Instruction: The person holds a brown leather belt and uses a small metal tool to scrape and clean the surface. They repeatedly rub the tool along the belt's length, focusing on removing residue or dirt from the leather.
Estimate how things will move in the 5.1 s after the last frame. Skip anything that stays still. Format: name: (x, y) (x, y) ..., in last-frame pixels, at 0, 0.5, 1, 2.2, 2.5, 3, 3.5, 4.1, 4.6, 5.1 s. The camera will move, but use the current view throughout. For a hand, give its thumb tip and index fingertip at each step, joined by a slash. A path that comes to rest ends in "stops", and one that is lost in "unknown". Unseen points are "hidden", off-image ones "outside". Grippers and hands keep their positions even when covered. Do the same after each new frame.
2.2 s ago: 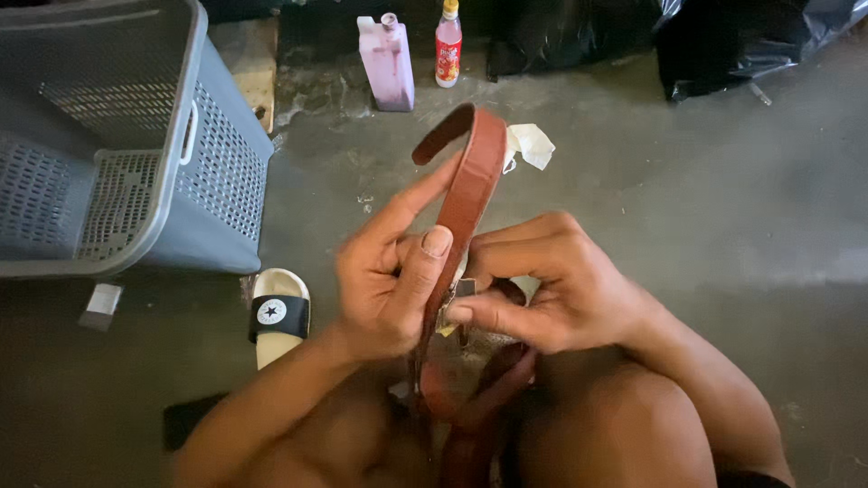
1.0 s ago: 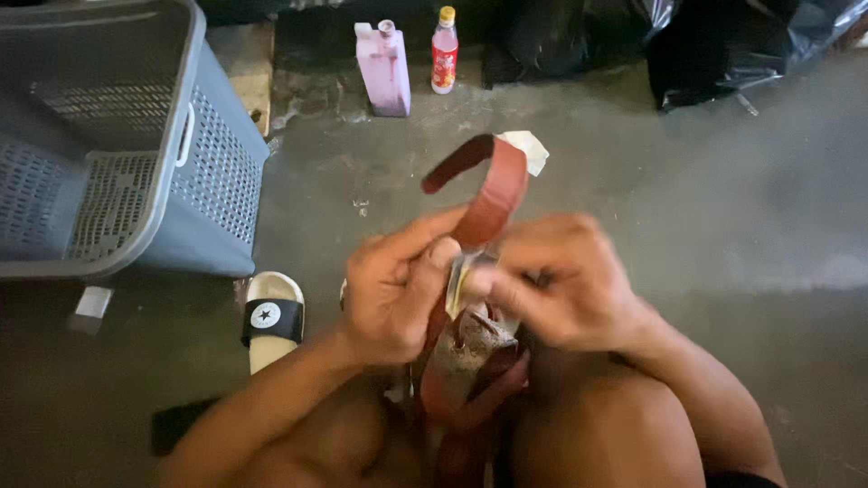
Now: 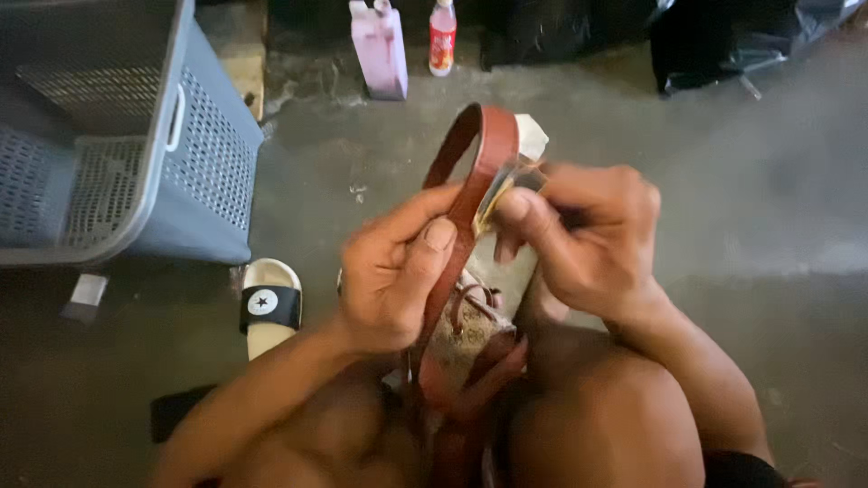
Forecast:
brown leather belt: (468, 210) (465, 216) (475, 223) (482, 214) (465, 216) (463, 212) (460, 218) (449, 224) (473, 205) (452, 247)
small gray and yellow scraping tool: (505, 194) (605, 131) (518, 182) (471, 260) (505, 192) (491, 203) (585, 153) (562, 179) (472, 247) (485, 191)
left hand: (442, 229)/(478, 187) (435, 237)/(468, 199) (449, 239)/(486, 202) (447, 238)/(483, 205) (442, 232)/(477, 194) (443, 227)/(475, 197) (431, 230)/(473, 221) (425, 229)/(423, 263) (453, 223)/(450, 257) (448, 210)/(446, 249)
right hand: (506, 193)/(509, 247) (614, 134)/(572, 190) (528, 188)/(530, 242) (471, 267)/(505, 307) (505, 198)/(518, 258) (533, 208)/(528, 263) (585, 153)/(545, 206) (563, 179)/(533, 221) (481, 249)/(505, 286) (493, 196)/(512, 264)

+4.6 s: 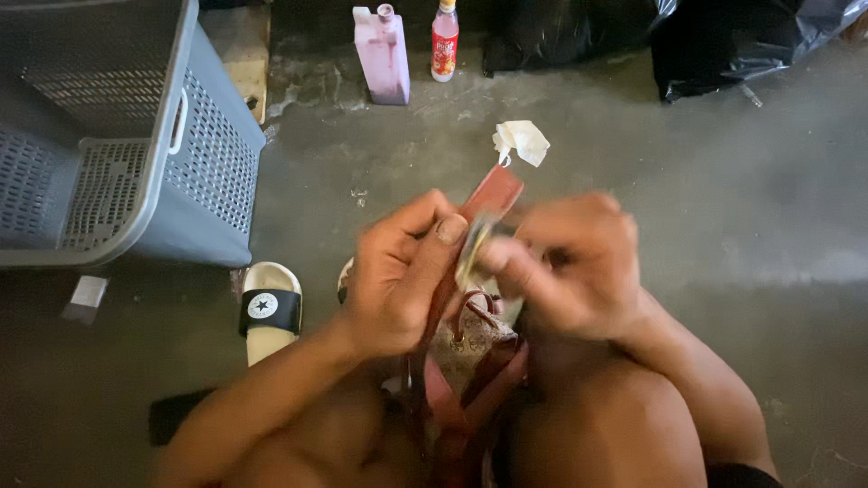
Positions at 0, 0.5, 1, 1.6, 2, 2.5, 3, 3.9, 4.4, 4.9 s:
brown leather belt: (477, 206) (456, 248) (470, 215) (462, 199) (445, 234) (442, 213) (434, 210) (489, 262) (493, 276) (469, 247)
small gray and yellow scraping tool: (476, 248) (490, 191) (453, 273) (456, 244) (463, 223) (557, 134) (552, 158) (504, 196) (543, 170) (527, 171)
left hand: (457, 224)/(454, 258) (452, 210)/(450, 250) (444, 217)/(443, 258) (439, 207)/(445, 252) (439, 200)/(453, 249) (425, 202)/(430, 255) (413, 204)/(420, 256) (488, 254)/(457, 306) (494, 291)/(547, 283) (475, 254)/(490, 196)
right hand: (485, 250)/(509, 288) (498, 197)/(516, 265) (457, 275)/(490, 306) (463, 239)/(501, 285) (472, 211)/(500, 270) (567, 132)/(562, 209) (560, 153)/(528, 199) (512, 191)/(511, 233) (552, 164)/(541, 217) (535, 166)/(556, 211)

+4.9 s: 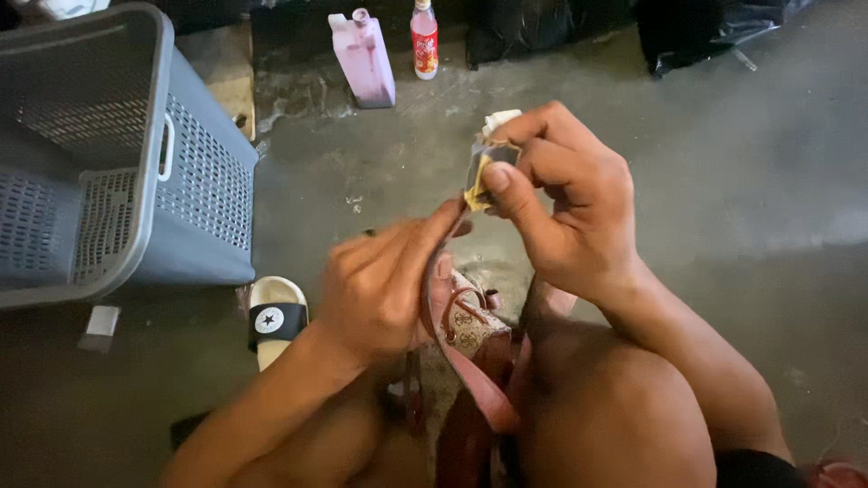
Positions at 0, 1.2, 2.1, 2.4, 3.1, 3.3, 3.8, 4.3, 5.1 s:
brown leather belt: (437, 255) (458, 250) (472, 198) (454, 234) (458, 178) (440, 261) (464, 222) (445, 264) (473, 219)
small gray and yellow scraping tool: (487, 172) (494, 186) (454, 253) (489, 160) (446, 215) (454, 201) (434, 284) (471, 199) (446, 274)
left hand: (442, 262)/(455, 200) (447, 345)/(478, 196) (441, 309)/(457, 174) (426, 315)/(458, 171) (425, 326)/(462, 185) (424, 322)/(479, 193) (418, 347)/(459, 180) (431, 350)/(457, 183) (448, 343)/(463, 205)
right hand: (492, 167)/(522, 209) (479, 209)/(507, 252) (456, 258)/(505, 287) (489, 166)/(525, 229) (471, 219)/(499, 256) (483, 204)/(502, 248) (437, 286)/(492, 311) (499, 211)/(520, 255) (457, 268)/(493, 301)

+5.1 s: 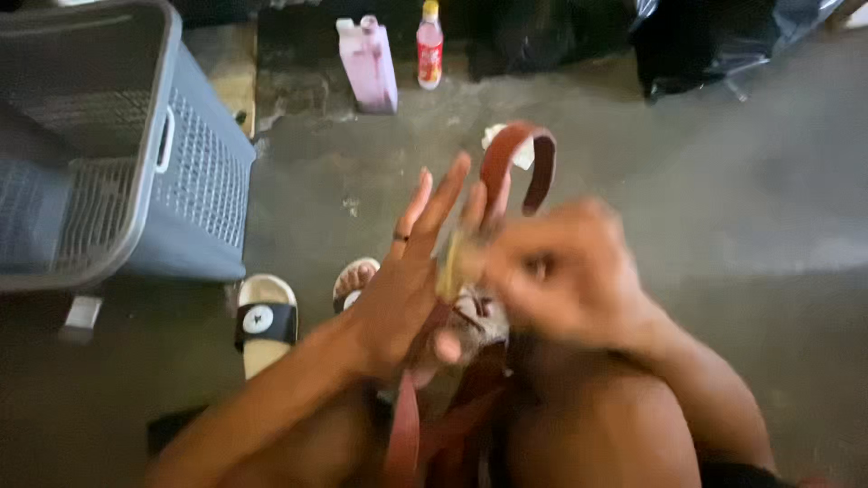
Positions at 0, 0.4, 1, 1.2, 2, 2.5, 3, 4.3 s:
brown leather belt: (487, 210) (451, 267) (454, 259) (448, 274) (435, 246) (449, 243) (444, 279) (447, 267)
small gray and yellow scraping tool: (456, 266) (468, 201) (497, 174) (475, 210) (671, 100) (586, 157) (470, 215) (474, 182)
left hand: (457, 334)/(475, 196) (449, 331)/(491, 201) (432, 341)/(474, 173) (443, 350)/(495, 206) (368, 344)/(482, 190) (434, 341)/(469, 180) (482, 299)/(477, 173) (467, 266)/(478, 195)
right hand: (467, 260)/(501, 295) (493, 202)/(527, 247) (509, 173)/(539, 229) (510, 247)/(528, 256) (670, 119)/(629, 181) (583, 169)/(567, 218) (479, 215)/(510, 261) (483, 181)/(531, 237)

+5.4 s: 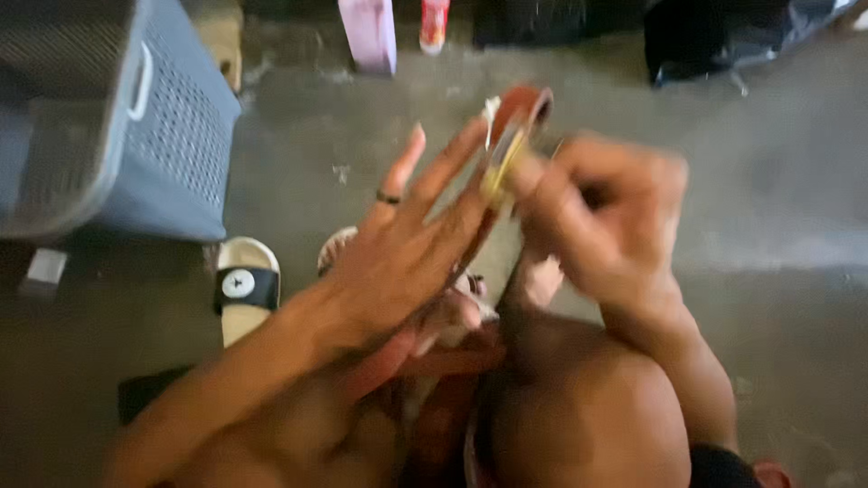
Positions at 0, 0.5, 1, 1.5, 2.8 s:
brown leather belt: (479, 237) (489, 188) (474, 233) (451, 274) (492, 193)
small gray and yellow scraping tool: (503, 165) (468, 238) (501, 164) (466, 225) (464, 253)
left hand: (493, 278)/(504, 179) (500, 326)/(483, 160) (464, 225)/(492, 173) (479, 248)/(505, 183) (472, 260)/(493, 195)
right hand: (516, 158)/(542, 234) (467, 246)/(519, 285) (506, 169)/(543, 235) (486, 218)/(520, 258) (482, 264)/(516, 286)

